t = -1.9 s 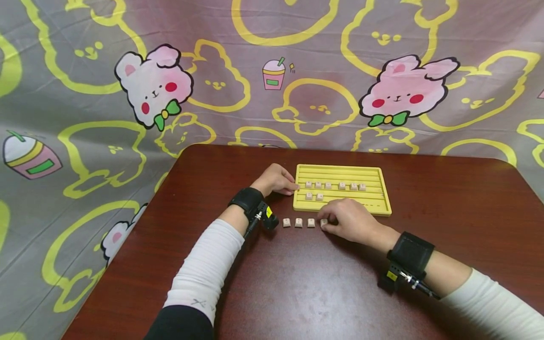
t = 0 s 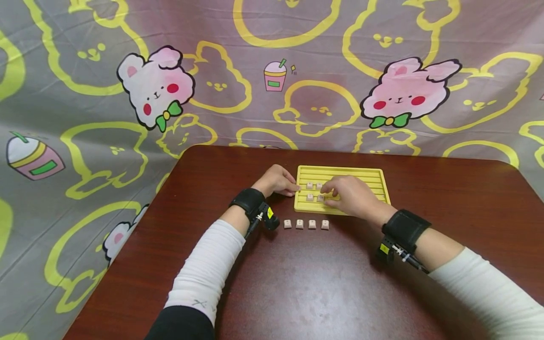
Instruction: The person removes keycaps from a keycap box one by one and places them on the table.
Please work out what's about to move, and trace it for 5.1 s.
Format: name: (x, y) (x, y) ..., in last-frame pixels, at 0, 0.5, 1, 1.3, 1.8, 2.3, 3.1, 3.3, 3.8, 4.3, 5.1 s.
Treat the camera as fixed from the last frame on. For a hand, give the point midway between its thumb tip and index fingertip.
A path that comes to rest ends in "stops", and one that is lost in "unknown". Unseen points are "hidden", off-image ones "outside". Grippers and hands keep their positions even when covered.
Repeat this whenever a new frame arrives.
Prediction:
pale pink keycap: (321, 198) (320, 198) (321, 198) (321, 198) (321, 198) (322, 198) (325, 199) (326, 200) (329, 207) (332, 213) (336, 222)
right hand: (308, 197) (305, 197) (303, 198) (303, 199) (305, 199) (306, 198) (310, 198) (311, 200) (313, 208) (317, 212) (319, 221)

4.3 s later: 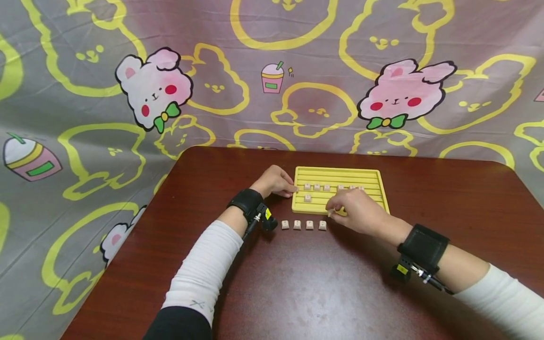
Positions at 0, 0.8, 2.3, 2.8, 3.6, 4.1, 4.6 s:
pale pink keycap: (330, 213) (333, 223) stops
right hand: (314, 213) (317, 222) (317, 225) (317, 225) (319, 219) (307, 204) (295, 198)

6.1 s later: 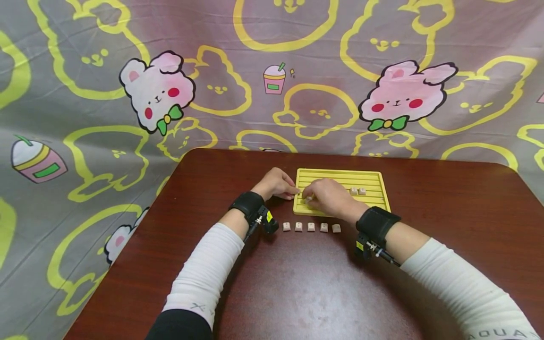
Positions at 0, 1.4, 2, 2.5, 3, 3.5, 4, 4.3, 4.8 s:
pale pink keycap: (307, 199) (311, 198) (313, 199) (315, 199) (320, 202) (324, 204) (327, 206) (329, 208) (334, 210)
right hand: (292, 200) (296, 197) (300, 197) (301, 199) (305, 202) (309, 204) (311, 206) (314, 208) (318, 209)

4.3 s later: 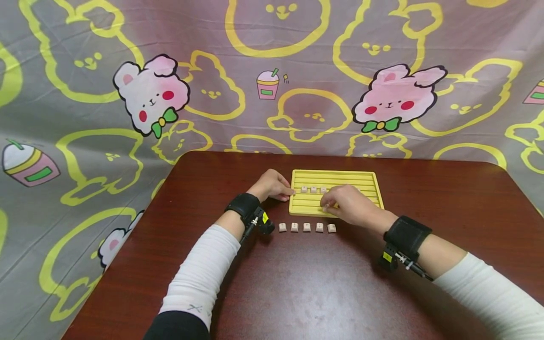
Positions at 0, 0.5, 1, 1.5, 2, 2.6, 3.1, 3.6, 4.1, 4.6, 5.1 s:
pale pink keycap: (324, 209) (328, 211) (332, 214) (335, 219) (340, 221) (342, 223) (344, 228) stops
right hand: (308, 209) (313, 210) (317, 214) (319, 219) (324, 221) (327, 223) (327, 227) (325, 229) (325, 228) (325, 226) (333, 220)

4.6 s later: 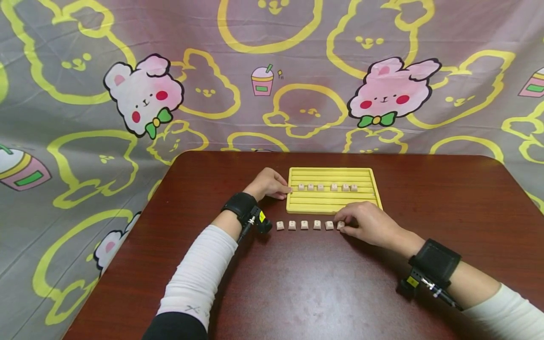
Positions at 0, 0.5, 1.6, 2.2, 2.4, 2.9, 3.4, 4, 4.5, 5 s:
right hand: (322, 223) (330, 217) (339, 191) stops

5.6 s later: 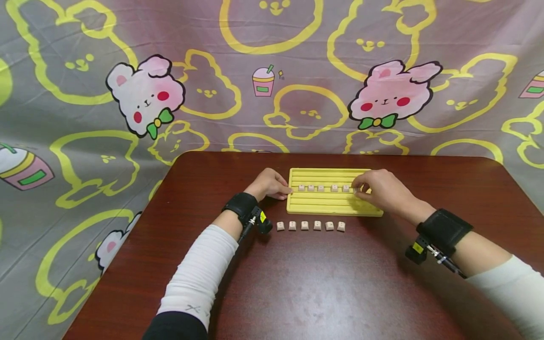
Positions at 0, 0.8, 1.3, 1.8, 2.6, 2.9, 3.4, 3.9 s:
pale pink keycap: (355, 190) (359, 199) (361, 206) (362, 211) (361, 224) (358, 225) (354, 226) (354, 227)
right hand: (339, 192) (342, 200) (345, 206) (346, 212) (343, 223) (341, 224) stops

